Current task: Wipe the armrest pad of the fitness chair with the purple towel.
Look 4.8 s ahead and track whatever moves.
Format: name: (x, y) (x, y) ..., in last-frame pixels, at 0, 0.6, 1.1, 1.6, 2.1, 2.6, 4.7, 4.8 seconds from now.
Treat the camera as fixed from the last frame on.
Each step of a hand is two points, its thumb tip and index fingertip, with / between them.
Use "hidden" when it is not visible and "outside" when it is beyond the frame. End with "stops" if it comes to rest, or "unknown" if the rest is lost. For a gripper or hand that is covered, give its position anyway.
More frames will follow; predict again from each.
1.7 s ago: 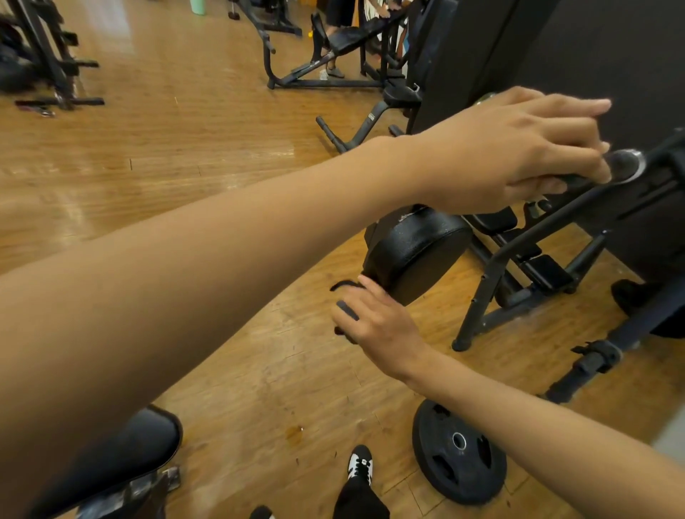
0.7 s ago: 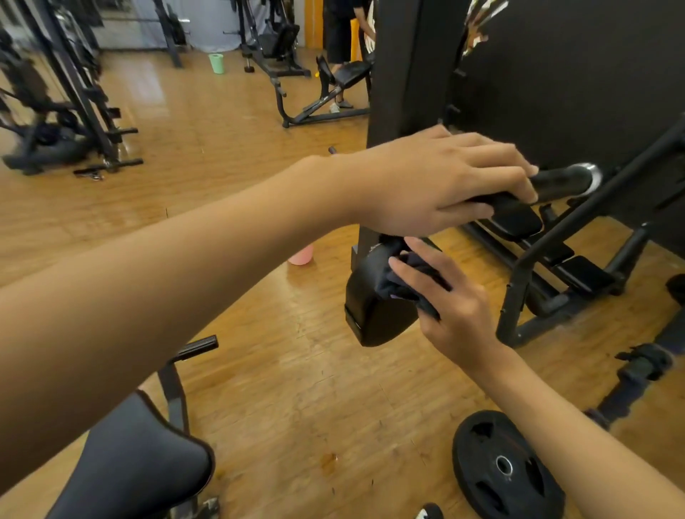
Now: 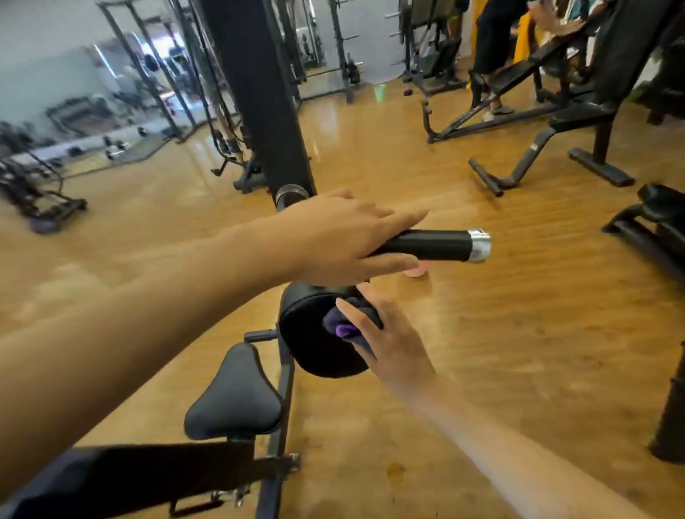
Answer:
dark grey and purple towel: (349, 324) (377, 306) (378, 292) (366, 275) (371, 283) (379, 286) (350, 279) (399, 282)
left hand: (422, 262)/(436, 207) (416, 227)/(408, 201) (417, 214)/(381, 217) (393, 204)/(329, 195) (386, 209)/(320, 183) (395, 207)/(333, 199) (428, 171)/(374, 191) (440, 164)/(381, 181)
right hand: (352, 342)/(345, 299) (382, 316)/(373, 283) (380, 308)/(360, 283) (372, 281)/(356, 277) (384, 291)/(365, 281) (391, 291)/(371, 284) (377, 297)/(358, 286) (393, 296)/(382, 278)

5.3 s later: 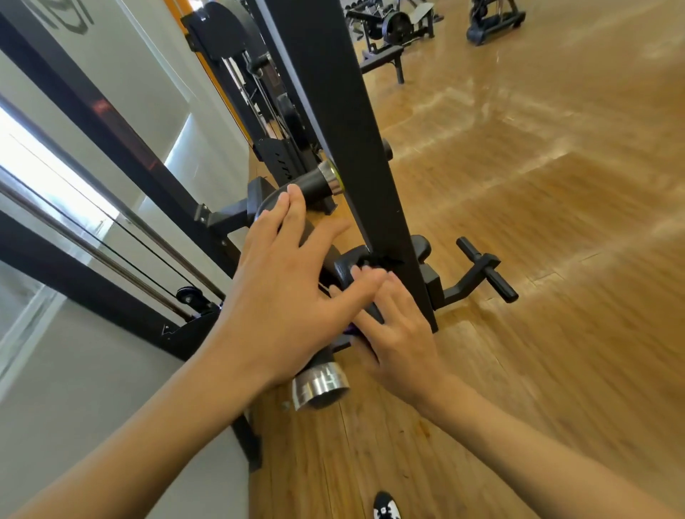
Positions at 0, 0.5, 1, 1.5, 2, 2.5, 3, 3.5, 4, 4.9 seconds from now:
dark grey and purple towel: (367, 314) (372, 321) (406, 386) (414, 391) (407, 372) (400, 370) (407, 383) (364, 334) (315, 264) hidden
left hand: (382, 264)/(358, 203) (397, 267)/(364, 202) (409, 288)/(384, 235) (417, 298)/(405, 259) (409, 291)/(390, 255) (397, 293)/(385, 255) (383, 282)/(373, 246) (357, 270)/(354, 228) (345, 241)/(337, 206) (320, 230)/(312, 201)
right hand: (349, 321)/(343, 287) (363, 329)/(357, 295) (401, 381)/(395, 363) (408, 383)/(404, 361) (409, 370)/(409, 345) (399, 367)/(401, 348) (404, 370)/(405, 350) (355, 336)/(358, 294) (308, 262)/(310, 225) (295, 256)/(299, 224)

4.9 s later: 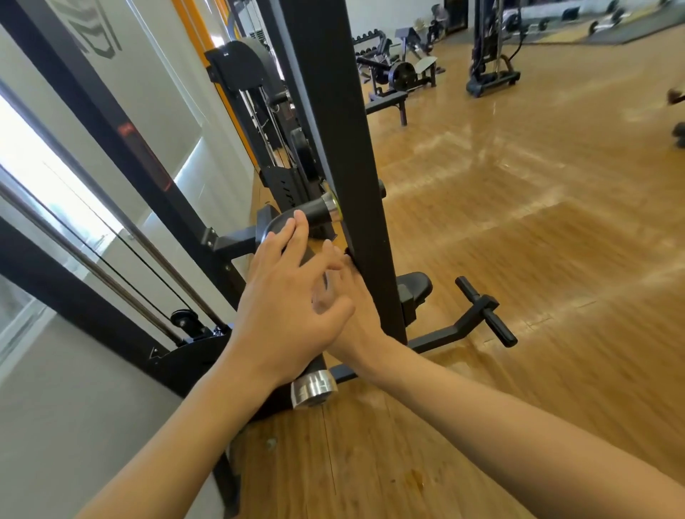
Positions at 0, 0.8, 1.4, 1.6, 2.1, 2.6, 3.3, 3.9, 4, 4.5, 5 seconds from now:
dark grey and purple towel: hidden (341, 278) (347, 306) (346, 302) (342, 292) (389, 384) (426, 446) (415, 414) (401, 400) (362, 326) (401, 295)
left hand: (351, 276)/(341, 244) (362, 293)/(359, 252) (371, 308)/(369, 275) (377, 307)/(378, 273) (387, 306)/(381, 279) (424, 334)/(413, 304) (467, 366)/(450, 329) (450, 353)/(429, 313) (439, 349)/(424, 312) (356, 298)/(348, 282) (342, 291)/(309, 276)
right hand: (311, 293)/(317, 261) (322, 310)/(319, 285) (340, 336)/(336, 309) (318, 297)/(322, 284) (336, 317)/(336, 286) (354, 402)/(370, 358) (440, 436)/(421, 422) (415, 394)/(415, 382) (402, 387)/(401, 370) (347, 333)/(341, 309) (387, 314)/(392, 276)

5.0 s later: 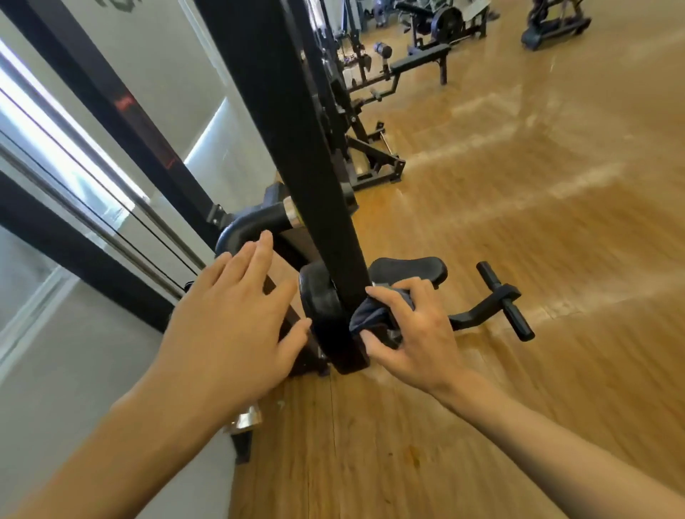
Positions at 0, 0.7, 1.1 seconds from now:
dark grey and purple towel: (381, 311) outside outside
left hand: (304, 314)/(277, 289) (645, 218)/(602, 204) (631, 126)/(601, 132)
right hand: (363, 331)/(374, 289) (669, 223)/(668, 211) (671, 115)/(679, 112)

